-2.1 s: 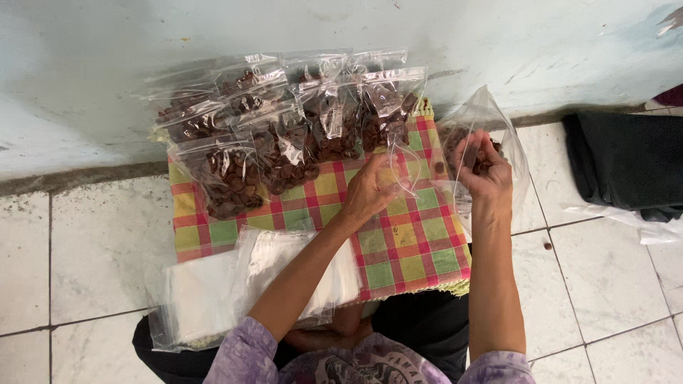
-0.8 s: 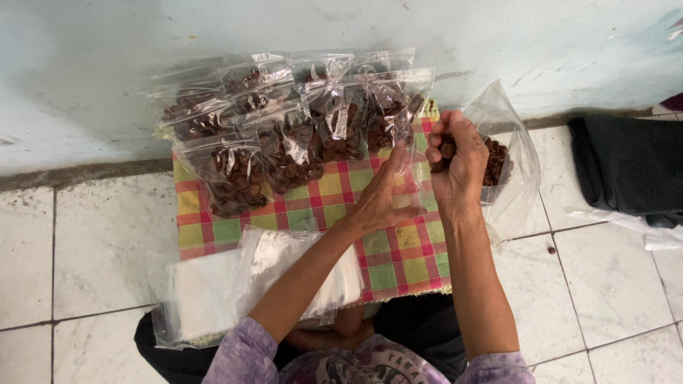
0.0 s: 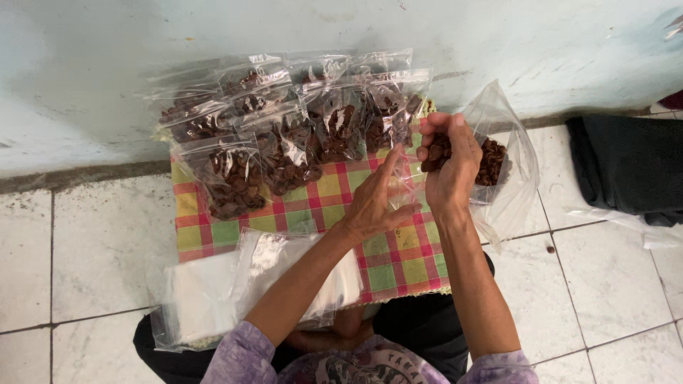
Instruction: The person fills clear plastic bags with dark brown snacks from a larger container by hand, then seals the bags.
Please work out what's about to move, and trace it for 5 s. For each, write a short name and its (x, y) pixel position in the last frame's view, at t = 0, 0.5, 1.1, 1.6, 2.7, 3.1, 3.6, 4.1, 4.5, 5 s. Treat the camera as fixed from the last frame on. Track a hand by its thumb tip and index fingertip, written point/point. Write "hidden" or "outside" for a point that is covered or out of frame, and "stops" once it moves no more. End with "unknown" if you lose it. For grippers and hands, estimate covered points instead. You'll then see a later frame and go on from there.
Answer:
left hand: (423, 210)/(400, 144) (421, 212)/(402, 149) (423, 208)/(402, 147) (420, 205)/(395, 143) (414, 206)/(392, 146) (416, 203)/(388, 142) (381, 166)/(384, 168) (389, 162)/(365, 132) (422, 218)/(394, 146) (413, 206)/(398, 146)
right hand: (460, 118)/(433, 117) (461, 121)/(426, 138) (447, 128)/(430, 123) (446, 140)/(436, 127) (399, 181)/(400, 168) (417, 188)/(411, 184) (435, 174)/(439, 173) (437, 171)/(437, 168) (414, 188)/(412, 182) (422, 213)/(410, 178)

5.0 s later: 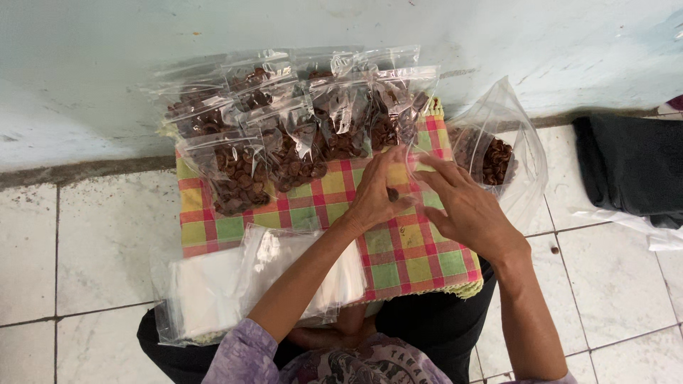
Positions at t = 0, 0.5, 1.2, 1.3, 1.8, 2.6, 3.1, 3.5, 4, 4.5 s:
left hand: (418, 204)/(404, 144) (430, 221)/(410, 144) (416, 202)/(403, 153) stops
right hand: (427, 211)/(416, 176) (434, 202)/(426, 198) (452, 180)/(428, 168) (501, 156)/(476, 148) (459, 166)/(458, 160) (447, 149)/(448, 132) (444, 159)/(448, 141) (447, 166)/(453, 151) (470, 140)/(480, 133) (471, 157)/(483, 142)

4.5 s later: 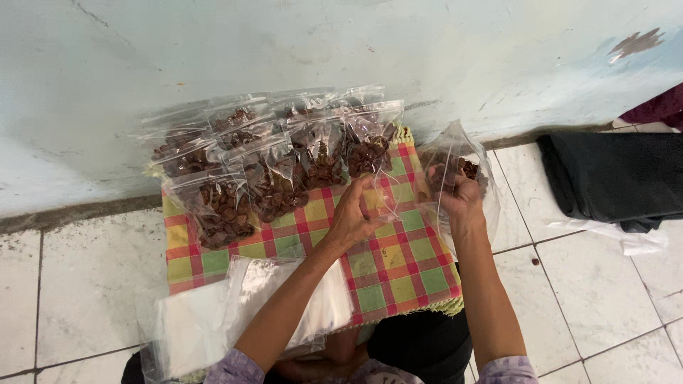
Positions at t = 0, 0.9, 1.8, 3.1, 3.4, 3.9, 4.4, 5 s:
handful of dark brown snacks: hidden hidden hidden (457, 176) (457, 180) (469, 183) (424, 169) (418, 166)
right hand: (443, 178)/(452, 164) (435, 181)/(429, 165) (425, 175)/(413, 166) (476, 161)/(459, 159) (460, 160)/(456, 158) (490, 156)/(482, 165) (449, 135)/(427, 149) (448, 138)/(421, 155)

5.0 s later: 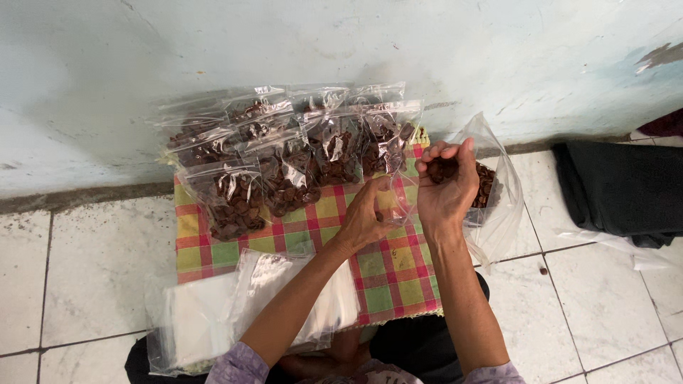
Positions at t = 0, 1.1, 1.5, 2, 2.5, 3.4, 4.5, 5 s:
handful of dark brown snacks: (441, 169) (441, 172) (445, 176) (494, 183) hidden hidden hidden hidden
right hand: (474, 141)/(444, 157) (470, 149)/(435, 168) (470, 152)/(436, 170) (506, 170)/(495, 163) (432, 202)/(437, 186) (442, 183)/(446, 172) (441, 170)/(442, 169) (476, 155)/(470, 158)

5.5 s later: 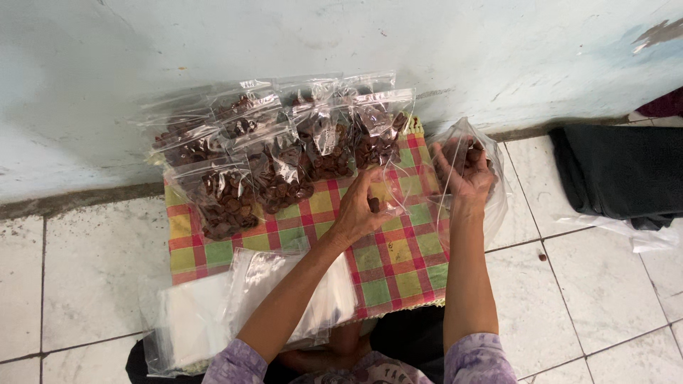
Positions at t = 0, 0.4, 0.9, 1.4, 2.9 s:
handful of dark brown snacks: (465, 157) (463, 162) (466, 167) (469, 174) (449, 167)
right hand: (482, 150)/(477, 145) (480, 150)/(474, 149) (481, 150)/(473, 146) (488, 153)/(481, 150) (469, 142)/(466, 134)

